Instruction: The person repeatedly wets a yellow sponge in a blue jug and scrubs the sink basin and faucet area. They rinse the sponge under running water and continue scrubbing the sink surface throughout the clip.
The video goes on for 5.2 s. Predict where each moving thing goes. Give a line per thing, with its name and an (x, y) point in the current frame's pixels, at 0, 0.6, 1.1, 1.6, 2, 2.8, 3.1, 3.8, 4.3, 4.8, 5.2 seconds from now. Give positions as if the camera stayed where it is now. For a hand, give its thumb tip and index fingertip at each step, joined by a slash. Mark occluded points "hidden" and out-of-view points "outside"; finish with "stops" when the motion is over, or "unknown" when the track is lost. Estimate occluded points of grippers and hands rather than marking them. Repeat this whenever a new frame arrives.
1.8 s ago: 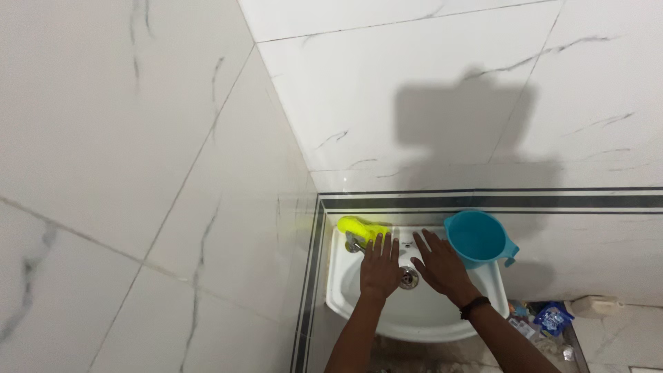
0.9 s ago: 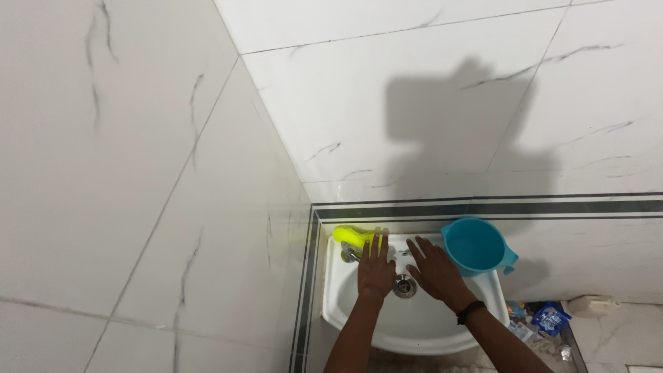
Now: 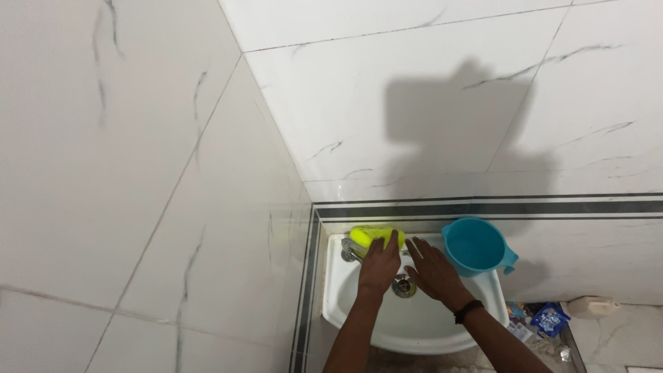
yellow ring-shaped scrub sponge: (377, 236) (415, 225) (417, 222) (422, 254) (441, 244) (456, 210) (462, 201) (481, 202) (464, 225) (455, 245) (448, 250)
left hand: (388, 258)/(391, 244) (407, 230)/(405, 209) (405, 253)/(399, 209) (418, 248)/(412, 233) (436, 226)/(429, 218) (443, 203)/(447, 198) (447, 189)/(447, 189) (472, 200)/(461, 194) (464, 243)/(455, 224) (448, 248)/(446, 242) (446, 242)/(445, 245)
right hand: (406, 268)/(410, 242) (425, 232)/(423, 228) (429, 218)/(427, 217) (430, 218)/(428, 213) (433, 224)/(438, 208) (483, 197)/(465, 198) (495, 212)/(487, 215) (515, 197)/(504, 217) (470, 230)/(475, 233) (452, 254)/(452, 234) (443, 256)/(448, 251)

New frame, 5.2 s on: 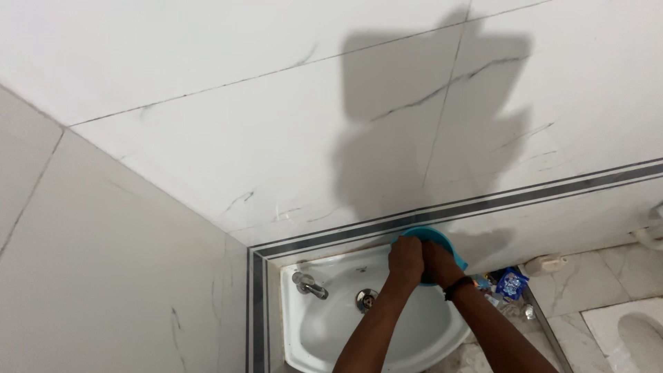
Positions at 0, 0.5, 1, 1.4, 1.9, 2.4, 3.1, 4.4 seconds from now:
yellow ring-shaped scrub sponge: (419, 263) (413, 266) (417, 260) (428, 250) (423, 253) (425, 252) (430, 252) (446, 235)
left hand: (415, 256)/(414, 258) (419, 242)/(417, 245) (412, 243)/(404, 245) (418, 242)/(418, 234) (411, 243)/(413, 232) (420, 246)/(415, 242) (429, 228)/(423, 223) (419, 232)/(419, 234)
right hand: (416, 266)/(420, 257) (416, 259)/(421, 260) (423, 247)/(428, 249) (428, 245)/(435, 222) (422, 266)/(418, 230) (414, 257)/(417, 247) (428, 236)/(431, 227) (449, 233)/(450, 210)

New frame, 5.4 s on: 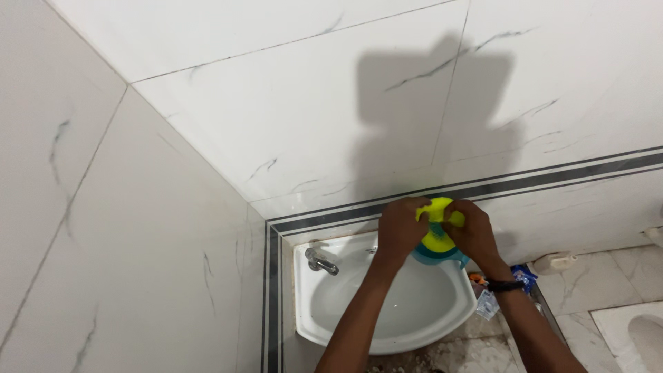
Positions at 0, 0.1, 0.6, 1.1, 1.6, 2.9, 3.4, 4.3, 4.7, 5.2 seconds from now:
yellow ring-shaped scrub sponge: (438, 223) (439, 225) (423, 229) (402, 228) (368, 237) (329, 271) (328, 288) (331, 267) stops
left hand: (429, 213)/(430, 199) (436, 236)/(437, 194) (417, 217)/(418, 208) (393, 226)/(404, 213) (350, 239)/(350, 218) (320, 244)/(326, 240) (327, 250)/(329, 244) (320, 251)/(325, 238) stops
right hand: (443, 223)/(448, 212) (443, 226)/(449, 216) (437, 229)/(431, 207) (393, 240)/(397, 204) (368, 240)/(371, 217) (335, 282)/(334, 279) (332, 307)/(321, 295) (331, 276)/(332, 273) (327, 283)/(330, 278) (334, 287)/(330, 282)

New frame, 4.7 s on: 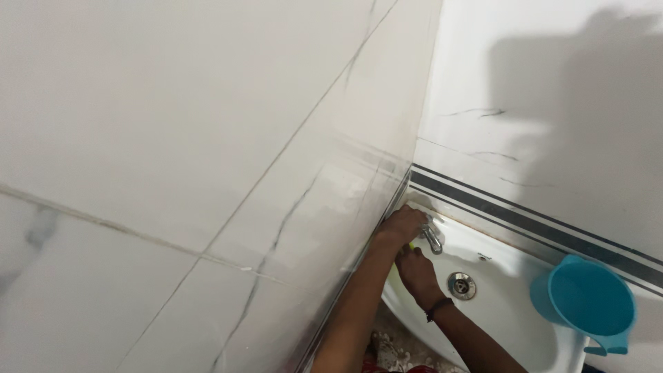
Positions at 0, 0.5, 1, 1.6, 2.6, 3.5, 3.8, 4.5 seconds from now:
yellow ring-shaped scrub sponge: (409, 248) (408, 252) (413, 242) (403, 241) (413, 257) (418, 251) (418, 251) (449, 233)
left hand: (420, 227)/(425, 220) (417, 226)/(424, 224) (406, 241)/(407, 228) (392, 249)/(390, 239) (428, 224)/(426, 218) (428, 223)/(424, 214) (427, 225)/(423, 213) (417, 241)/(430, 218)
right hand: (399, 260)/(402, 257) (401, 267)/(399, 261) (407, 256)/(409, 236) (412, 255)/(405, 238) (411, 263)/(407, 251) (422, 267)/(413, 249) (431, 265)/(418, 246) (452, 240)/(450, 226)

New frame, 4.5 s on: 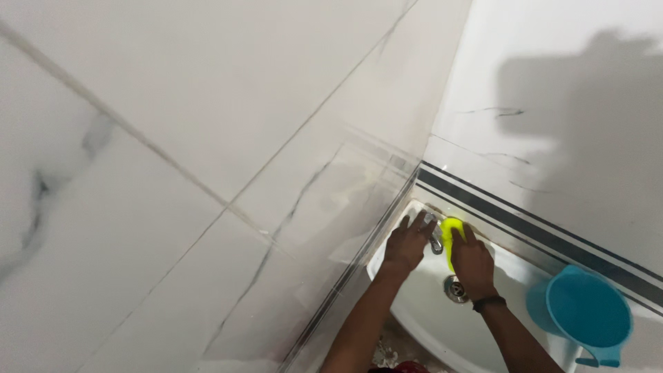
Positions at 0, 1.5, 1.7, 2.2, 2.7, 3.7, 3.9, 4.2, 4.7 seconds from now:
yellow ring-shaped scrub sponge: (452, 236) (453, 233) (463, 239) (448, 234) (446, 244) (449, 251) stops
left hand: (420, 242)/(434, 220) (428, 250)/(436, 231) (434, 250)/(436, 233) (427, 250)/(434, 234) (426, 244)/(439, 233) (420, 276)/(435, 240) (426, 263)/(441, 236) (411, 243)/(434, 222) (411, 237)/(435, 225)
right hand: (454, 243)/(454, 229) (464, 243)/(457, 227) (470, 249)/(465, 232) (455, 244)/(447, 228) (448, 246)/(445, 245) (447, 244)/(445, 230) (444, 240)/(442, 226) (449, 242)/(448, 229) (455, 247)/(455, 236)

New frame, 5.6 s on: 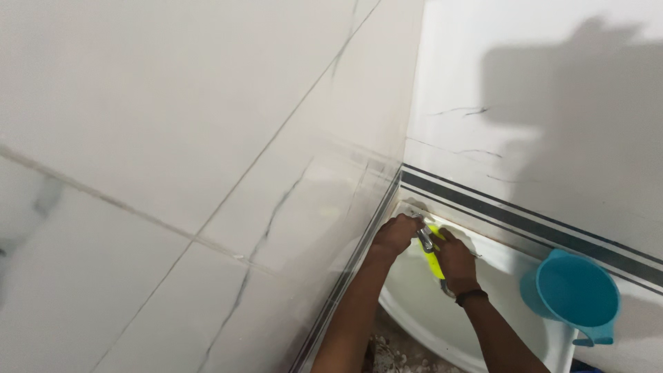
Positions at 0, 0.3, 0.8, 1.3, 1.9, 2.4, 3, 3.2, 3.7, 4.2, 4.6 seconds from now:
yellow ring-shaped scrub sponge: (434, 253) (443, 249) (425, 254) (422, 253) (393, 266) (396, 268) (393, 268) (397, 269) (402, 270) (393, 287) (398, 291)
right hand: (436, 250)/(431, 237) (445, 251)/(444, 238) (431, 258)/(428, 236) (426, 255)/(432, 239) (388, 274)/(387, 259) (395, 253)/(398, 252) (396, 255)/(397, 250) (399, 252)/(400, 246) (402, 251)/(403, 250) (389, 269)/(393, 265) (390, 268)/(395, 266)

